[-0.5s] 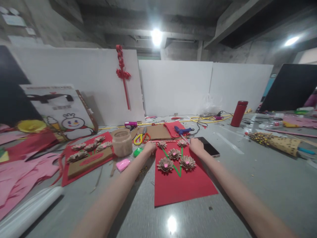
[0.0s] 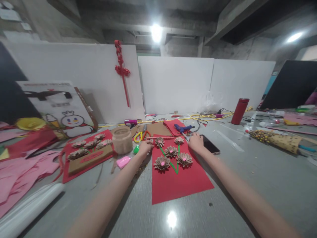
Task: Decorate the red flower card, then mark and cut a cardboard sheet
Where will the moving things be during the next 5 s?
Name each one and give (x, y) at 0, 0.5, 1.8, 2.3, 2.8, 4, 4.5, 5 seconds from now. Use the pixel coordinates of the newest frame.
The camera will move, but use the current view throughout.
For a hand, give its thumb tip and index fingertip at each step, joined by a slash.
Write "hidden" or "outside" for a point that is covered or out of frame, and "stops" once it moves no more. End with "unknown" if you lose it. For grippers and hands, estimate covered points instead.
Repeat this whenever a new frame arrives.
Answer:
bag of green clay: (136, 149) (136, 149) (136, 149) (136, 149) (136, 149) (136, 149) (141, 145) (146, 141)
right hand: (190, 141)/(190, 141) (186, 142)/(185, 141) (186, 137)/(185, 137) (184, 156)/(178, 154) (183, 163)/(179, 164) (183, 157)/(176, 154) (178, 142)/(172, 142) (177, 137)/(173, 137)

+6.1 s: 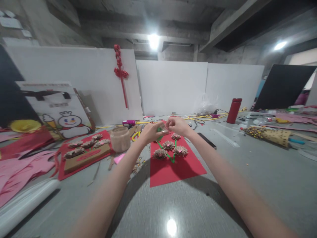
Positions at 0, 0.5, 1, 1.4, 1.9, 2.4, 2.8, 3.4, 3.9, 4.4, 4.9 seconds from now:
left hand: (166, 131)/(163, 130) (166, 137)/(165, 128) (164, 138)/(164, 130) (162, 136)/(166, 127) (162, 135)/(166, 125) (162, 136)/(165, 124) (162, 138)/(167, 126) (162, 138)/(169, 125) (163, 136)/(166, 125) (163, 134)/(166, 124) (161, 136)/(164, 127)
right hand: (171, 128)/(166, 128) (169, 128)/(163, 130) (164, 132)/(166, 132) (163, 132)/(164, 133) (163, 133)/(164, 132) (163, 132)/(163, 132) (165, 134)/(164, 132) (164, 136)/(164, 137) (166, 128)/(164, 131) (163, 130)/(162, 131) (166, 124)/(166, 125)

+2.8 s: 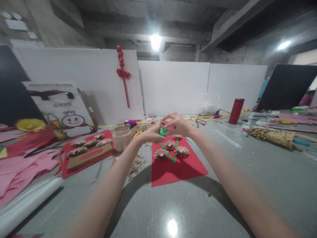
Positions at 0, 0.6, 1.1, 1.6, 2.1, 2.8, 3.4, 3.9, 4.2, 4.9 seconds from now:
bag of green clay: (163, 132) (163, 133) (163, 129) (161, 128) (159, 128) (138, 151) (140, 152) (142, 150) stops
left hand: (164, 138)/(168, 126) (163, 138)/(170, 125) (164, 136)/(167, 126) (165, 134)/(167, 124) (162, 136)/(165, 127) (144, 152)/(146, 149) (144, 153)/(146, 149) (148, 146)/(148, 139) (153, 142)/(153, 136) (157, 141)/(156, 134)
right hand: (166, 134)/(165, 132) (165, 136)/(166, 137) (167, 128)/(165, 131) (164, 130)/(164, 131) (167, 124)/(168, 125) (171, 121)/(170, 121) (170, 124)/(171, 126) (169, 125)/(169, 126) (170, 127)/(171, 127) (170, 127)/(168, 125)

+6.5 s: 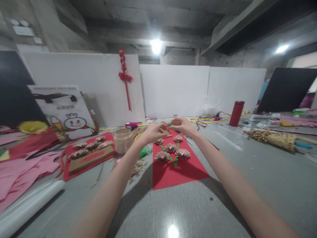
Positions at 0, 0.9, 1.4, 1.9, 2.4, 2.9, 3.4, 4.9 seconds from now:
left hand: (167, 135)/(168, 131) (169, 127)/(169, 131) (168, 126)/(168, 128) (167, 125)/(168, 126) (169, 130)/(169, 131) (171, 133)/(171, 132) (171, 132)/(171, 133) (173, 131)/(172, 131)
right hand: (169, 128)/(171, 125) (168, 127)/(167, 129) (178, 114)/(176, 117) (177, 121)/(173, 122) (172, 123)/(172, 122) (173, 123)/(172, 123) (173, 124)/(171, 124) (172, 125)/(171, 126)

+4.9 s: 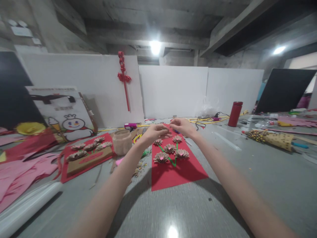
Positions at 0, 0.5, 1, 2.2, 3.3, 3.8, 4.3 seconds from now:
right hand: (171, 126)/(170, 127) (172, 126)/(170, 127) (172, 126)/(171, 127) (173, 127)/(171, 128) (167, 127)/(165, 126) (163, 134)/(160, 132) (162, 133)/(158, 127)

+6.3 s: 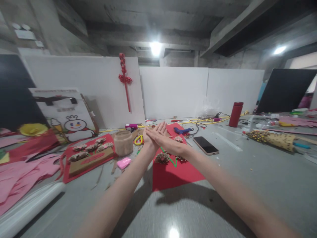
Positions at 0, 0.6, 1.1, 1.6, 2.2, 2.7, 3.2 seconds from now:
right hand: (151, 140)/(146, 130) (158, 135)/(154, 127) (161, 134)/(158, 126) (159, 135)/(155, 129) (158, 133)/(154, 129) (158, 132)/(154, 128) (162, 135)/(159, 128)

